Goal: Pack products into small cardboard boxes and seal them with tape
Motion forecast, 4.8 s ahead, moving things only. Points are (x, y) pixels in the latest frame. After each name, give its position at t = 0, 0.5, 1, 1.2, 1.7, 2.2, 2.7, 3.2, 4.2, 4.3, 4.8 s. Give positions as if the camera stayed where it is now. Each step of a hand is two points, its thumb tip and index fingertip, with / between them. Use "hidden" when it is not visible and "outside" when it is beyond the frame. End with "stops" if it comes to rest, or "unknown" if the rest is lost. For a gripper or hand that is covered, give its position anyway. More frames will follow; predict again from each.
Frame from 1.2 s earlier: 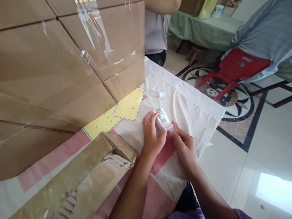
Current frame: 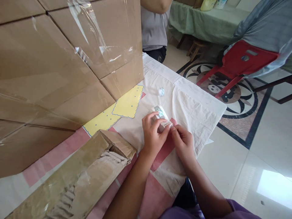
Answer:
strip of clear tape: hidden hidden hidden hidden hidden hidden hidden hidden (166, 157) (162, 173) outside
left hand: (169, 123)/(167, 121) (166, 127)/(168, 122) (165, 129)/(167, 121) (164, 128)/(167, 121) (160, 122)/(162, 121) (162, 120)/(164, 125) (166, 120)/(165, 123) (166, 121)/(165, 123) (165, 147)/(164, 147) (158, 173)/(158, 167) outside
right hand: (172, 127)/(173, 138) (170, 129)/(172, 139) (173, 129)/(172, 138) (171, 129)/(172, 139) (171, 129)/(173, 140) (173, 129)/(173, 139) (171, 131)/(174, 140) (170, 129)/(173, 139) (178, 162)/(169, 163) (168, 179)/(162, 178) outside

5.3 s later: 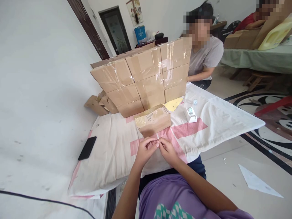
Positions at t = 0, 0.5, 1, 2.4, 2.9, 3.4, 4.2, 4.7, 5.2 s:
worn taped cardboard box: (153, 121) (153, 121) (151, 118) (151, 120) (151, 120) (152, 119) (160, 121) (154, 122) (143, 117)
strip of clear tape: (157, 141) (149, 129) (141, 116) (144, 115) (146, 114) hidden hidden hidden hidden
small white sticker: hidden hidden hidden hidden hidden (97, 119) (96, 122) (91, 123) (127, 110)
left hand: (158, 143)/(158, 141) (139, 131)/(141, 133) (138, 118)/(137, 122) (141, 117)/(138, 115) (140, 117)/(136, 114) (137, 117)/(135, 113) (98, 125)/(98, 125) (91, 124)/(92, 125) (125, 114)/(126, 114)
right hand: (157, 142)/(157, 148) (159, 128)/(155, 125) (148, 117)/(146, 113) (149, 117)/(148, 115) (153, 116)/(153, 118) (162, 112)/(159, 100) (162, 123)/(163, 117) (158, 123)/(160, 116) (156, 122)/(158, 110)

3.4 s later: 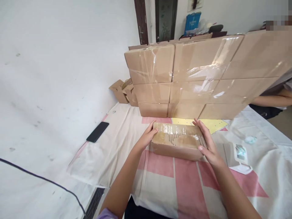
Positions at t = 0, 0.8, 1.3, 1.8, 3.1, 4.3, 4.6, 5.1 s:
worn taped cardboard box: (177, 141) (182, 140) (175, 138) (167, 136) (168, 135) (167, 135) (165, 133) (163, 132)
small white sticker: (114, 112) (113, 110) (108, 110) (153, 125) (204, 144) (202, 144) hidden hidden
left hand: (158, 128)/(157, 120) (115, 112)/(115, 112) (108, 110)/(109, 111) (146, 122)/(147, 121) (167, 128)/(166, 120) (167, 130)/(166, 123) (187, 150)/(178, 137) (179, 146)/(178, 139)
right hand: (199, 143)/(199, 122) (185, 147)/(189, 138) (180, 145)/(185, 134) (184, 152)/(193, 136) (183, 142)/(182, 145) (181, 142)/(182, 133) stops

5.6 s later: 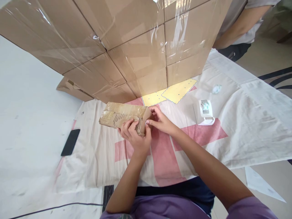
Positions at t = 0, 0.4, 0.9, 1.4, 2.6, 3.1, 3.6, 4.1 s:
worn taped cardboard box: (125, 119) (125, 118) (127, 119) (254, 78) (258, 52) (234, 54) (233, 50) (233, 50)
left hand: (145, 124)/(138, 122) (145, 125)/(138, 122) (144, 128)/(137, 127) outside (259, 69)/(282, 52) (253, 62)/(262, 45) (181, 87)/(181, 91) (82, 112)/(79, 110)
right hand: (146, 121)/(147, 113) (146, 121)/(146, 113) (145, 126)/(145, 115) outside (267, 74)/outside (239, 84)/(262, 69) (253, 82)/(245, 87) (167, 66)/(172, 75)

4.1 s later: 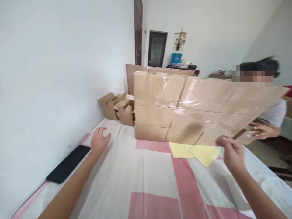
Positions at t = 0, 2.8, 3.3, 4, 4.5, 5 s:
small cardboard box with flaps: (126, 112) hidden (188, 186) (200, 200) (201, 204) (195, 196)
colorful product packet: hidden outside (218, 179) (201, 200) (201, 200) hidden
right hand: (220, 140)/(220, 147) outside (265, 211)/(250, 208) outside outside/(234, 196) (244, 215)/(234, 188)

